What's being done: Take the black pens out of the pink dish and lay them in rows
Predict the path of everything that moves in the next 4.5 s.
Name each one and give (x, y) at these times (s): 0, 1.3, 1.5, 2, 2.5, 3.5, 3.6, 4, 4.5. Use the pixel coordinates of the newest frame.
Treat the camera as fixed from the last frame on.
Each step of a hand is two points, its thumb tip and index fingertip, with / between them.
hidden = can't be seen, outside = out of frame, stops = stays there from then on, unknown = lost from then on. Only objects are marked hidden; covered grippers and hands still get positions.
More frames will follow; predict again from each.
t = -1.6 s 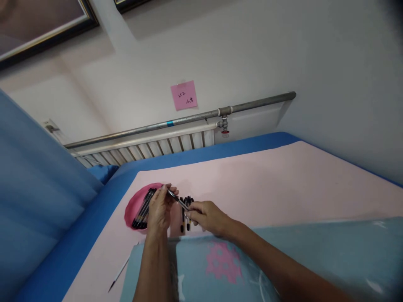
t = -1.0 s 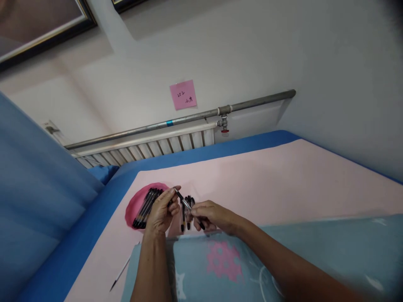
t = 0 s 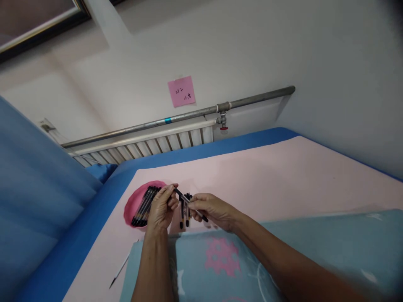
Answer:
black pen with clear barrel: (191, 205) (191, 195) (192, 198) (193, 204) (202, 210) (192, 214) stops
thin pen ink refill: hidden hidden hidden (174, 195) (181, 203) (202, 203) (202, 205) (198, 208) hidden
black and clear pen cap: hidden (169, 201) (165, 201) (155, 201) hidden hidden hidden hidden hidden
left hand: (174, 186)/(177, 184) (172, 188)/(172, 186) (180, 188)/(181, 186) (156, 185)/(154, 189) (159, 185)/(157, 190) (183, 192)/(180, 188) (184, 193)/(182, 189) (190, 197)/(189, 193) (197, 200)/(199, 194)
right hand: (189, 205)/(190, 208) (194, 198)/(196, 200) (193, 199)/(195, 202) (195, 204)/(195, 207) (201, 205)/(200, 203) (201, 206)/(199, 204) (201, 208)/(199, 205) (200, 196)/(197, 199) (200, 201)/(196, 202)

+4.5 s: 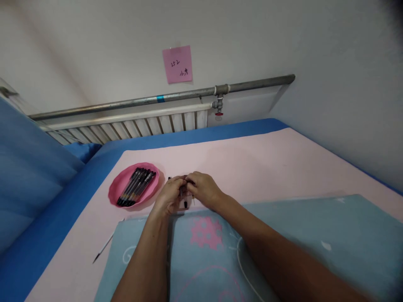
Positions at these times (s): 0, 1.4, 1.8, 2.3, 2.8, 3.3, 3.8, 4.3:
left hand: (187, 182)/(189, 176) (167, 167)/(167, 166) (168, 167)/(169, 167) (163, 166)/(163, 167) (159, 167)/(159, 167) (160, 168)/(160, 167) stops
right hand: (189, 183)/(185, 183) (196, 186)/(195, 185) (193, 185)/(192, 187) (195, 188)/(192, 189) (195, 192)/(192, 190) (195, 192)/(191, 188) stops

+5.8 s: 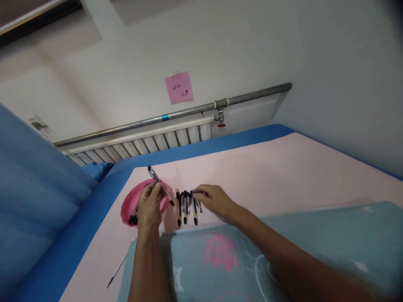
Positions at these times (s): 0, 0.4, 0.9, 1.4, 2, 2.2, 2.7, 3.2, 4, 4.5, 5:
black pen with clear barrel: (161, 185) (186, 195) (189, 200) (189, 201) (188, 198) (189, 197) (188, 195) (190, 197) (207, 196) (209, 198) (203, 208)
thin pen ink refill: hidden hidden hidden hidden hidden hidden hidden (167, 189) (160, 200) (182, 201) (185, 203)
black and clear pen cap: (152, 173) (173, 182) (164, 198) hidden hidden hidden (168, 197) (156, 198) hidden hidden hidden
left hand: (160, 183)/(160, 183) (173, 180)/(177, 179) (168, 183)/(169, 182) (172, 183)/(175, 180) (171, 182)/(172, 180) (170, 182)/(172, 181) (172, 182)/(173, 180) (156, 181)/(156, 184) (142, 186)/(139, 191) (169, 182)/(165, 186) (172, 183)/(169, 186)
right hand: (195, 195)/(192, 198) (191, 202)/(192, 207) (194, 205)/(192, 211) (193, 203)/(190, 211) (191, 203)/(193, 204) (191, 197)/(192, 204) (191, 197)/(192, 199) (193, 199)/(196, 200) (209, 195)/(209, 200) (213, 199)/(213, 201) (203, 203)/(204, 203)

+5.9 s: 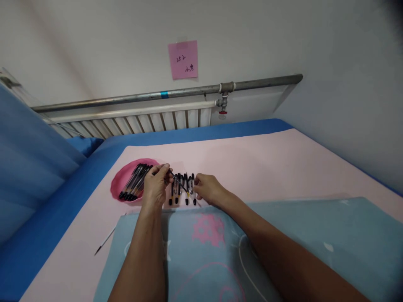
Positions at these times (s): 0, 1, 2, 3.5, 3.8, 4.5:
thin pen ink refill: (183, 186) (199, 188) (195, 190) stops
left hand: (171, 163)/(167, 167) (178, 166)/(174, 167) (195, 175)/(190, 177) (164, 160)/(170, 162) (142, 162)/(144, 163) (128, 173)/(127, 171)
right hand: (196, 189)/(194, 187) (199, 188)/(196, 185) (195, 182)/(192, 179) (199, 186)/(199, 182) (200, 184)/(200, 185) (200, 180)/(199, 183)

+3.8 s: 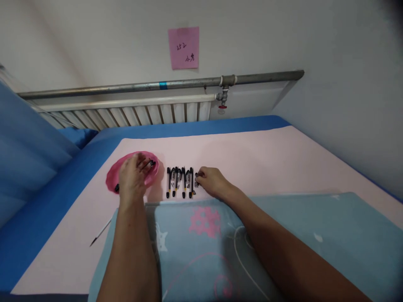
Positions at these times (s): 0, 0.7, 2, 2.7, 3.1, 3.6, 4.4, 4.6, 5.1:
black pen with clear barrel: hidden hidden (187, 164) (188, 179) (188, 178) (186, 176) (186, 172) (185, 171) (190, 166)
black and clear pen cap: hidden hidden (185, 146) hidden hidden hidden (164, 170) (159, 170) (143, 169)
left hand: (139, 154)/(141, 155) (124, 165)/(124, 163) (184, 156)/(186, 157) (171, 158)/(175, 157) (173, 157)/(176, 158) (170, 156)/(174, 155) (170, 154)/(172, 155) (166, 154)/(166, 157) (145, 156)/(144, 158)
right hand: (198, 178)/(197, 179) (198, 174)/(197, 176) (185, 173)/(184, 176) (187, 181)/(185, 190) (185, 182)/(192, 184) (186, 175)/(186, 182) (187, 173)/(190, 177) (187, 175)/(189, 177) (192, 168)/(195, 173)

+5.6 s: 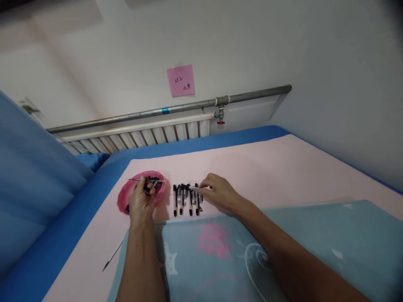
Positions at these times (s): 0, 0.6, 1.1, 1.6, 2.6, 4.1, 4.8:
black pen with clear barrel: (197, 189) (207, 200) (204, 199) stops
thin pen ink refill: (147, 180) (173, 184) (176, 185) (181, 186) (208, 194) (205, 199) (205, 199)
black and clear pen cap: (147, 190) (163, 191) (167, 193) (172, 195) (180, 197) (183, 196) (205, 188)
left hand: (149, 175)/(149, 178) (167, 176)/(166, 178) (172, 177)/(171, 179) (182, 180)/(179, 183) (188, 185)/(184, 181) (188, 182)/(188, 182) (183, 176)/(185, 174)
right hand: (201, 189)/(199, 191) (207, 196)/(206, 197) (206, 196)/(204, 196) (205, 197)/(203, 196) (211, 202)/(208, 197) (211, 200)/(210, 203) (206, 188)/(208, 190)

